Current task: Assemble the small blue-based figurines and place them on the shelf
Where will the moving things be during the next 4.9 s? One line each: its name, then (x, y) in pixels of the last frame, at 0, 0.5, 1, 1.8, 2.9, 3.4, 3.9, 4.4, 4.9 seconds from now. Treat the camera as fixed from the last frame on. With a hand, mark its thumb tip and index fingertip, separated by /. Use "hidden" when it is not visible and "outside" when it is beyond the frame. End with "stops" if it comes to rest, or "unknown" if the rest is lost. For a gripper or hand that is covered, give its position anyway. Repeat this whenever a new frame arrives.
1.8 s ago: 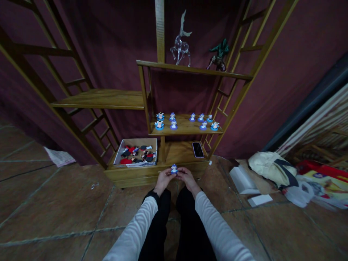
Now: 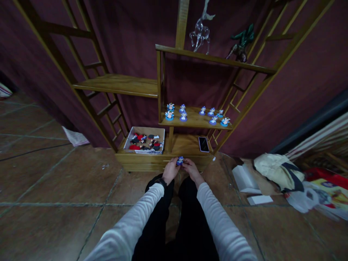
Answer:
small purple and white figurine on a blue base: (180, 160) (181, 161) (183, 162) (181, 161) (178, 158) (183, 154) (196, 131) (207, 117) (204, 118)
left hand: (179, 166)/(181, 159) (177, 167)/(180, 160) (177, 167)/(182, 160) (179, 166)/(181, 160) (181, 163)/(179, 158) (185, 159)/(183, 156) (198, 136)/(194, 130) (208, 123)/(204, 119) (205, 123)/(202, 119)
right hand: (182, 164)/(182, 162) (181, 165)/(181, 162) (182, 166)/(182, 161) (182, 166)/(182, 161) (182, 162)/(181, 160) (188, 159)/(187, 156) (191, 159)/(189, 157) (193, 159)/(191, 157) (194, 158)/(192, 157)

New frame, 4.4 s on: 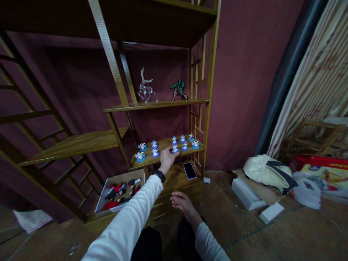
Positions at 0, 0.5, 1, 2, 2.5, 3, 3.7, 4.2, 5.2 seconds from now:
left hand: (178, 153)/(174, 150) (178, 153)/(174, 151) (179, 153)/(174, 149) (179, 152)/(175, 147) (179, 153)/(176, 148) (178, 153)/(175, 148) (177, 153)/(174, 148) (167, 179)/(170, 170) (113, 195)/(113, 194)
right hand: (174, 197)/(173, 196) (175, 196)/(174, 195) (175, 197)/(174, 195) (175, 196)/(173, 194) (175, 196)/(174, 195) (176, 196)/(174, 194) (175, 197)/(173, 195) (171, 199)/(171, 197) (152, 210)/(154, 208)

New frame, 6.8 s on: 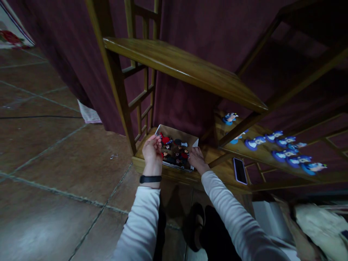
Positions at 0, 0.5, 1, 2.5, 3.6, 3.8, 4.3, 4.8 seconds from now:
left hand: (157, 139)/(156, 136) (159, 139)/(158, 136) (187, 151)/(185, 149) (174, 145)/(174, 143) (159, 140)/(158, 137) (160, 139)/(159, 137) (162, 139)/(161, 136) (166, 140)/(165, 137)
right hand: (190, 158)/(188, 155) (190, 158)/(187, 152) (183, 153)/(181, 150) (187, 152)/(186, 150) (187, 154)/(185, 152) (187, 149)/(186, 147) (187, 158)/(182, 157) (185, 158)/(184, 155)

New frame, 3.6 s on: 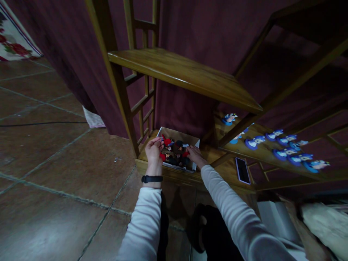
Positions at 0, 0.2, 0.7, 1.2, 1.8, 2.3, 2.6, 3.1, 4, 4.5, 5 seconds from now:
round blue figurine base: hidden hidden hidden hidden (189, 155) (189, 155) (189, 150) (164, 144) (157, 141) (171, 144) (174, 145)
small purple and white figurine body: (185, 145) (185, 145) (185, 145) (185, 145) (185, 145) (185, 145) (185, 145) (185, 145) (177, 144) (177, 143) (181, 144)
left hand: (161, 142)/(160, 139) (162, 142)/(161, 139) (163, 142)/(162, 139) (167, 142)/(166, 139) (183, 152)/(181, 150) (183, 154)/(182, 151) (184, 154)/(183, 152) (166, 144)/(163, 144) (160, 143)/(158, 143) (173, 144)/(172, 143) (178, 144)/(177, 145)
right hand: (188, 155)/(187, 153) (189, 150)/(188, 148) (189, 159)/(184, 158) (186, 159)/(185, 156) (183, 148)/(184, 148) (188, 146)/(189, 146) (190, 146)/(189, 146) (188, 144)/(186, 143) (175, 147)/(176, 142) (178, 147)/(178, 141) (182, 144)/(183, 141)

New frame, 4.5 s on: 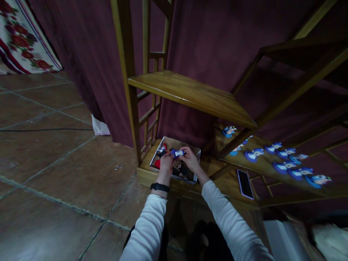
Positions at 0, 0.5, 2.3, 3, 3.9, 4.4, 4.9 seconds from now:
round blue figurine base: (173, 154) (177, 155) (180, 158) (212, 228) outside (244, 249) (244, 258)
small purple and white figurine body: (179, 153) (183, 154) (184, 156) (204, 204) (231, 227) (227, 220) (226, 223)
left hand: (176, 154)/(175, 152) (180, 154)/(179, 155) (183, 158)/(184, 155) (198, 206)/(198, 205) (228, 235)/(226, 226) (223, 227)/(219, 219) (221, 229)/(220, 219)
right hand: (180, 157)/(181, 151) (184, 154)/(185, 151) (186, 158)/(183, 153) (203, 205)/(201, 194) (232, 230)/(227, 227) (226, 222)/(223, 219) (227, 229)/(222, 220)

